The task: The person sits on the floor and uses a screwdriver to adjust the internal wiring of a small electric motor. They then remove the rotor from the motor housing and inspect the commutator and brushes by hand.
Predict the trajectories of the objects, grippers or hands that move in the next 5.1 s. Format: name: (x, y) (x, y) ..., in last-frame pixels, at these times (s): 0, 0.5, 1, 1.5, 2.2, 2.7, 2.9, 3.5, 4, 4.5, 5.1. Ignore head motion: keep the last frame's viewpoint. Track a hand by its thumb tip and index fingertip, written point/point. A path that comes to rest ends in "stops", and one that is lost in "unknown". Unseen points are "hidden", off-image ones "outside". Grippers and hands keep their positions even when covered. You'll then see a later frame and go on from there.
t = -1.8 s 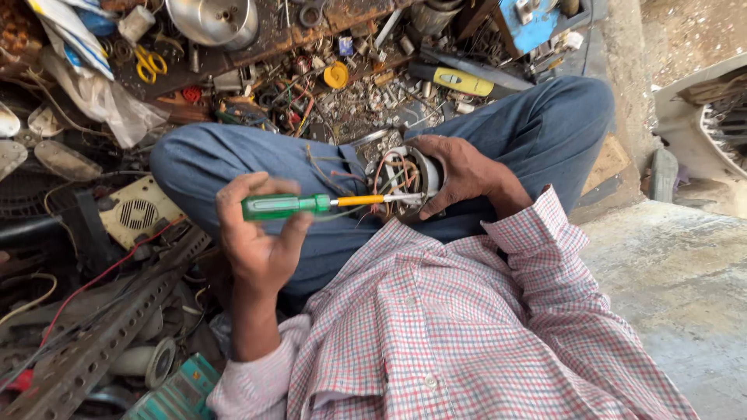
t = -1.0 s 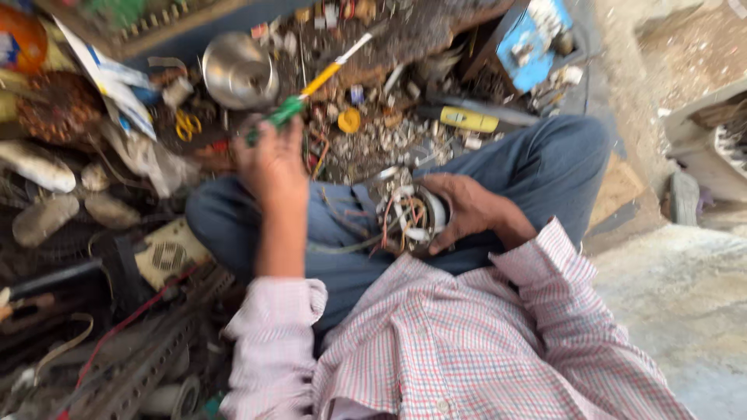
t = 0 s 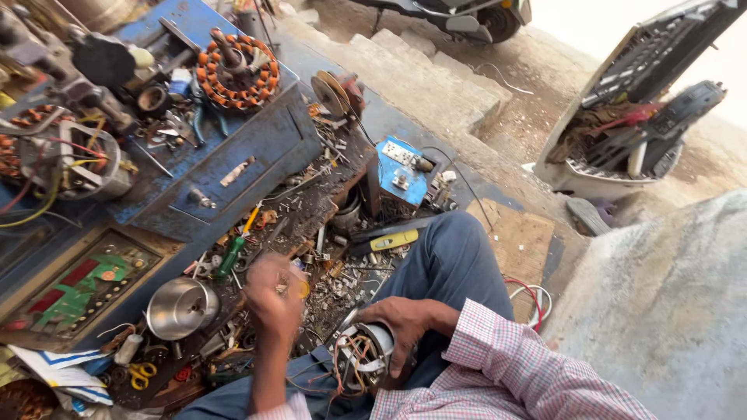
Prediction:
motor stator housing with wires: (363, 355) (376, 355) (377, 345) (370, 352) (365, 326) (376, 318) (378, 295) (342, 265) (358, 262) (365, 259) (390, 228)
grey metal motor end cover: hidden hidden hidden hidden hidden hidden hidden (325, 302) (343, 291) (345, 285) (378, 255)
left hand: (290, 271)/(288, 269) (383, 374)/(378, 362) (389, 364)/(379, 355) (324, 309)/(315, 297) (278, 196)/(280, 192) (279, 269)/(276, 258) (269, 314)/(272, 309) (307, 317)/(329, 288) (338, 315)/(335, 289) (347, 303)/(335, 283) (284, 314)/(292, 301)
right hand: (398, 374)/(355, 328) (401, 383)/(362, 340) (403, 376)/(361, 336) (406, 371)/(361, 328) (398, 338)/(356, 296) (406, 339)/(365, 297) (402, 316)/(368, 277) (338, 306)/(340, 250) (366, 290)/(360, 242) (373, 266)/(366, 236) (417, 221)/(388, 213)

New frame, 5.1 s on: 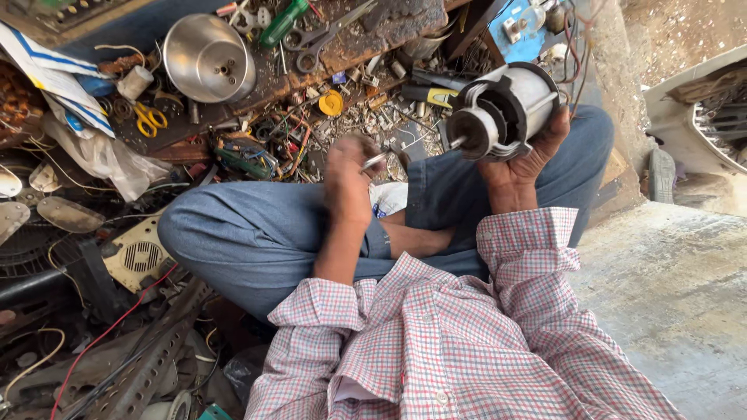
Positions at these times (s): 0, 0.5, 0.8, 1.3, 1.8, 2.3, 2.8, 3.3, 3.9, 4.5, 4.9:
motor stator housing with wires: (521, 99) (511, 123) (634, 173) outside outside outside outside (726, 3) (672, 82) (661, 99) (667, 101)
grey metal motor end cover: (481, 126) (467, 155) (567, 192) outside (742, 222) outside outside (695, 23) hidden hidden hidden
left hand: (344, 142)/(355, 130) (446, 192)/(440, 173) (145, 337)/(147, 313) (377, 274)/(381, 273) (500, 259)/(483, 249) (405, 262)/(382, 253) (378, 244)/(352, 232) (545, 183)/(525, 184) (558, 182)/(543, 182) (652, 126)/(645, 110) (636, 158)/(632, 144)
right hand: (567, 110)/(527, 77) (574, 129)/(523, 90) (713, 200)/(663, 131) outside outside outside outside (728, 3)/outside (640, 90)/(698, 56) (640, 113)/(679, 78) (645, 116)/(687, 84)

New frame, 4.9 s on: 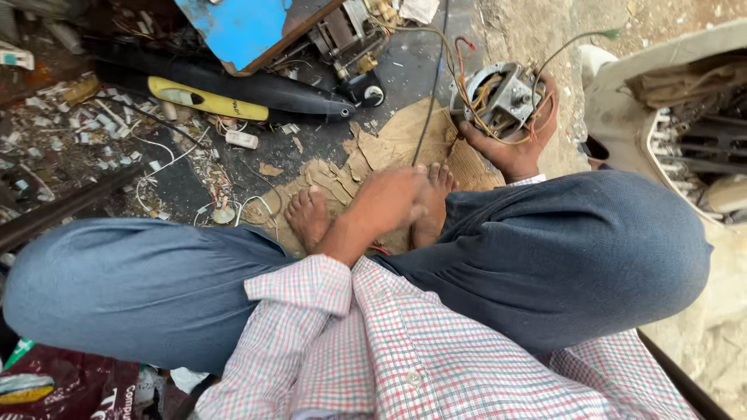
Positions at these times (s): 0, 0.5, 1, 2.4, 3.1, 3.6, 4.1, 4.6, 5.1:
motor stator housing with wires: (500, 100) (487, 100) (490, 95) (490, 97) (489, 98) (481, 101) (484, 96) (485, 93) (476, 88)
left hand: (425, 209)/(426, 180) (436, 143)/(433, 81) (459, 124)/(443, 77) (449, 121)/(446, 79) (452, 122)/(442, 65) (451, 124)/(443, 73) (446, 125)/(440, 70) (438, 115)/(443, 57) (467, 126)/(432, 58)
right hand: (462, 125)/(537, 69) (450, 124)/(518, 66) (449, 123)/(515, 60) (450, 127)/(524, 64) (454, 128)/(532, 66) (445, 123)/(520, 62) (447, 111)/(523, 54) (451, 119)/(527, 52) (439, 111)/(508, 52)

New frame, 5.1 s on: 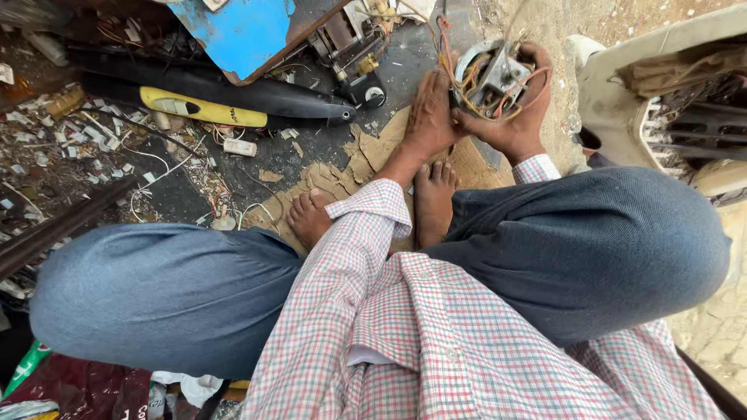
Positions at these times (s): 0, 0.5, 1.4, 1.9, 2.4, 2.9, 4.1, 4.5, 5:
motor stator housing with wires: (493, 79) (572, 45) outside (718, 46) (455, 51) (383, 104) (370, 141) (366, 142) hidden
motor rotor with fan: hidden (506, 65) (742, 53) (386, 153) (234, 273) (112, 211) (111, 146) (273, 291) (422, 228)
grey metal motor end cover: hidden (463, 77) (346, 218) stops
left hand: (481, 118)/(447, 51) (476, 108)/(443, 45) (467, 205)/(394, 42) (346, 226)/(312, 132) (178, 403)/(100, 222) outside/(58, 158) (134, 322)/(63, 163) (312, 327)/(99, 401) (408, 311)/(355, 344)
right hand: (456, 104)/(524, 43) (517, 98)/(637, 33) unknown

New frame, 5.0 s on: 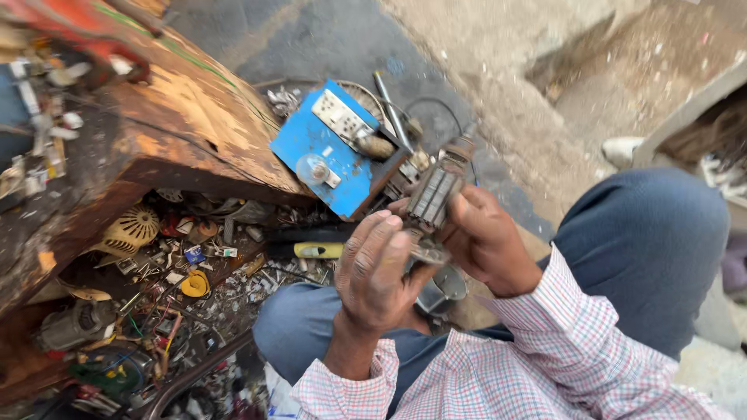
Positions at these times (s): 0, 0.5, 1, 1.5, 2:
motor rotor with fan: (437, 196) (448, 215) (437, 225) (427, 231) (428, 223)
left hand: (451, 261)/(403, 237) (427, 254)/(399, 215) (432, 249)/(410, 227) (404, 235)/(398, 210) (404, 237)/(395, 204)
right hand: (459, 201)/(415, 186) (477, 209)/(421, 215) (457, 240)/(418, 223) (427, 263)/(414, 219) (417, 249)/(421, 202)

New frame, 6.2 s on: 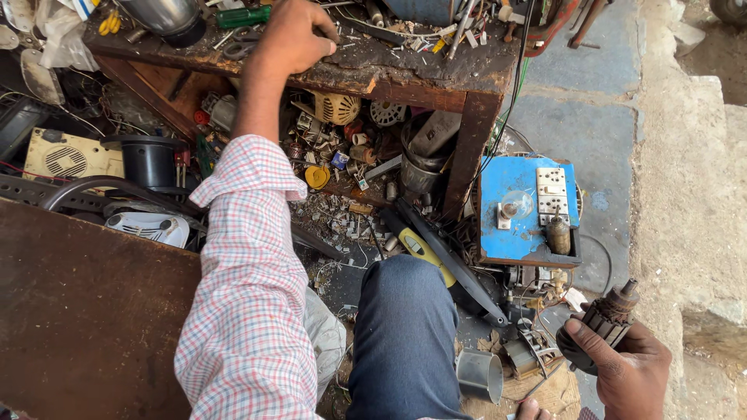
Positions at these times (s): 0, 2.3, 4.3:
motor rotor with fan: (603, 323) (610, 344) (599, 352)
right hand: (576, 327)/(585, 319) (582, 341)/(592, 331) (566, 353)/(581, 344)

